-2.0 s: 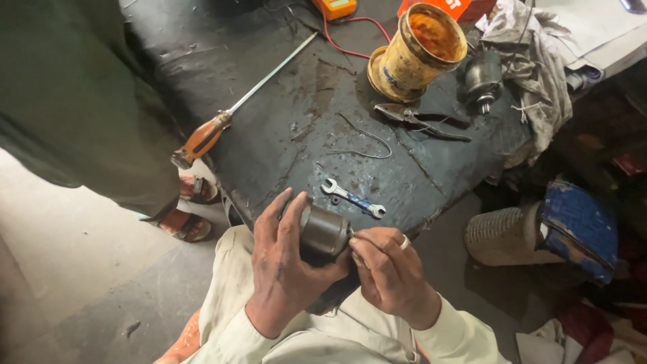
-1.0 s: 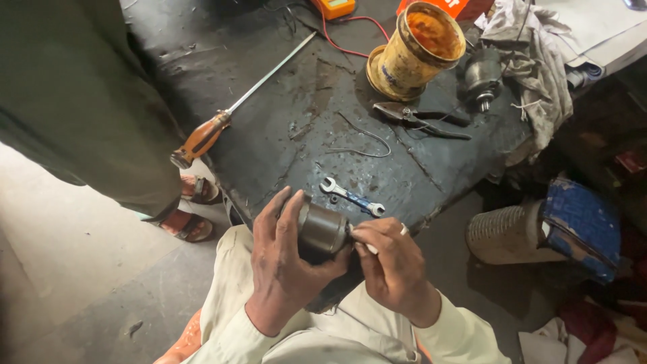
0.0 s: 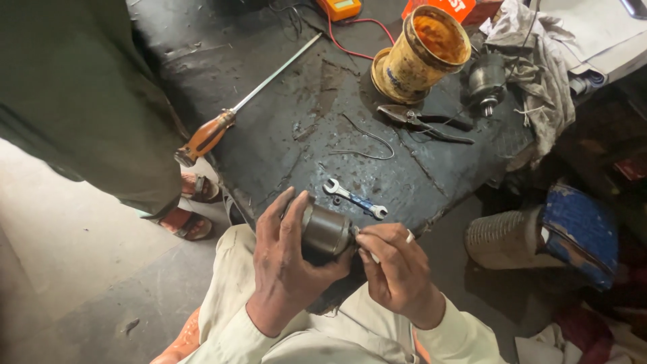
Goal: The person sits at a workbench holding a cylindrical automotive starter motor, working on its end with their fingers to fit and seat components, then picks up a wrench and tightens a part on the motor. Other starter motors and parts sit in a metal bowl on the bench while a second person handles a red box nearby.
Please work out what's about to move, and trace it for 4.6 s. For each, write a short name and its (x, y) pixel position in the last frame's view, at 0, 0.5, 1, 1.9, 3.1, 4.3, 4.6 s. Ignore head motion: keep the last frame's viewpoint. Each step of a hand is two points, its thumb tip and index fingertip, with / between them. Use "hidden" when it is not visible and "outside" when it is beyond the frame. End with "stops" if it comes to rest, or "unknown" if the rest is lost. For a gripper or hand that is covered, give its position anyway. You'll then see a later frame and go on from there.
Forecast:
small silver wrench: (367, 249) (370, 214) (373, 237) (365, 212) (367, 236) (357, 229) (363, 225)
right hand: (361, 246)/(364, 235) (369, 214)/(362, 219) (368, 235)/(368, 227) (370, 203)/(362, 213) (373, 241)/(374, 231) (359, 236)/(360, 226) (364, 232)/(359, 226)

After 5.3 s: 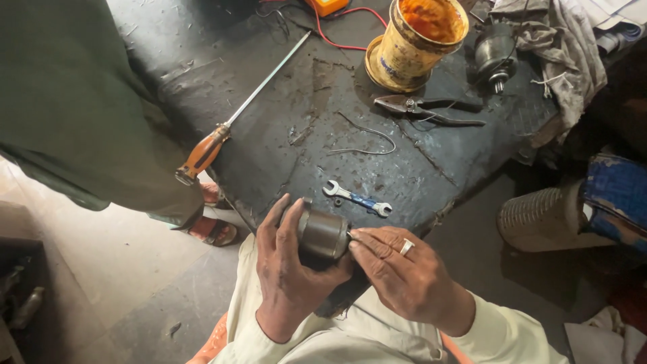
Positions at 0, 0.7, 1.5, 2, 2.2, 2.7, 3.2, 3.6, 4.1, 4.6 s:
small silver wrench: (352, 235) (363, 236) (363, 210) (351, 235) (363, 236) (361, 215) (347, 236) (361, 216) (355, 240) (361, 222)
right hand: (367, 259)/(356, 242) (356, 245)/(363, 234) (360, 209)/(358, 216) (352, 246)/(355, 235) (353, 238)/(357, 228) (361, 208)/(358, 220) (349, 248)/(351, 237) (356, 214)/(353, 222) (352, 244)/(356, 233) (354, 222)/(353, 225)

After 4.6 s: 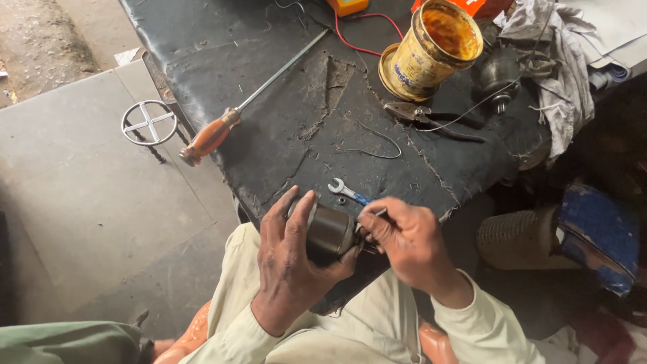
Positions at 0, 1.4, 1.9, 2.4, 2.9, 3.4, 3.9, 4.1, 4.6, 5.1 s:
cylindrical metal starter motor: (330, 230) (331, 230) (331, 229) (329, 228) (335, 226) (319, 175) (347, 168) (345, 168) (322, 165) (327, 174)
small silver wrench: (371, 218) (361, 234) (362, 231) (364, 230) (372, 201) (376, 195) (380, 188) (375, 196) (375, 196) (365, 197)
left hand: (349, 252)/(310, 194) (350, 249)/(310, 195) (355, 260)/(310, 191) (355, 260)/(313, 192) (352, 250)/(313, 188) (301, 163)/(318, 145) (330, 163)/(338, 138) (330, 164)/(332, 137) (299, 161)/(312, 139) (309, 172)/(316, 143)
right hand: (364, 219)/(361, 221) (360, 250)/(364, 238) (361, 246)/(365, 232) (361, 238)/(363, 225) (371, 196)/(367, 205) (395, 203)/(384, 193) (389, 185)/(382, 192) (382, 196)/(373, 211) (385, 201)/(370, 197) (367, 195)/(366, 208)

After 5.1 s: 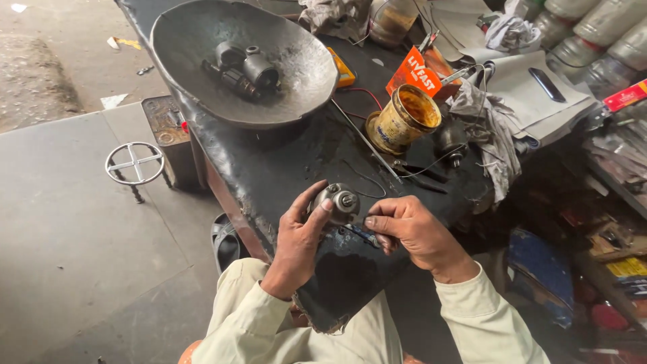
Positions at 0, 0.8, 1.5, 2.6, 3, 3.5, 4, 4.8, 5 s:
small silver wrench: (366, 222) (362, 234) (360, 251) (355, 242) (356, 247) (359, 231) (352, 238) (356, 234) (350, 239)
left hand: (327, 203)/(328, 184) (316, 204)/(322, 187) (338, 234)/(329, 191) (332, 226)/(322, 187) (326, 224)/(316, 186) (331, 228)/(322, 189) stops
right hand: (369, 220)/(366, 231) (365, 227)/(360, 238) (360, 251)/(355, 262) (357, 241)/(351, 250) (361, 253)/(352, 255) (363, 232)/(357, 234) (357, 242)/(346, 244) (353, 236)/(350, 247) (353, 242)/(343, 245)

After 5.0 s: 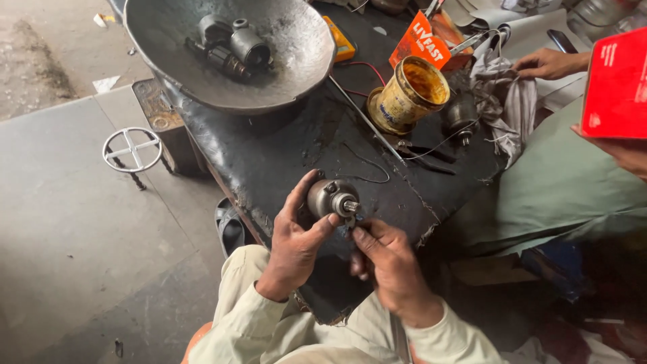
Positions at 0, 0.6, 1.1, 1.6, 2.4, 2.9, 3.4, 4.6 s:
small silver wrench: (354, 229) (363, 219) (361, 226) (353, 229) (360, 224) (356, 232) (358, 221) (353, 225)
right hand: (357, 232)/(347, 234) (366, 223)/(356, 222) (363, 227)/(355, 234) (358, 234)/(344, 238) (364, 224)/(355, 232) (362, 238)/(350, 240) (362, 221)/(354, 229) (359, 231)/(347, 232)

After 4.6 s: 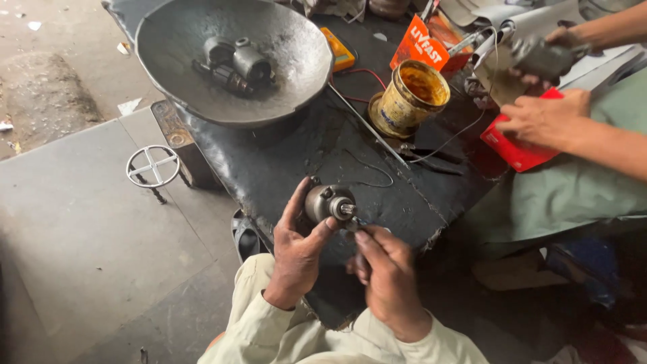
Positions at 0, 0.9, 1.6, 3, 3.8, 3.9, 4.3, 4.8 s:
right hand: (362, 236)/(350, 237) (369, 232)/(354, 236) (367, 223)/(360, 234) (371, 233)/(360, 241) (366, 227)/(363, 236) (362, 228)/(356, 236) (363, 236)/(349, 235) (366, 220)/(362, 232)

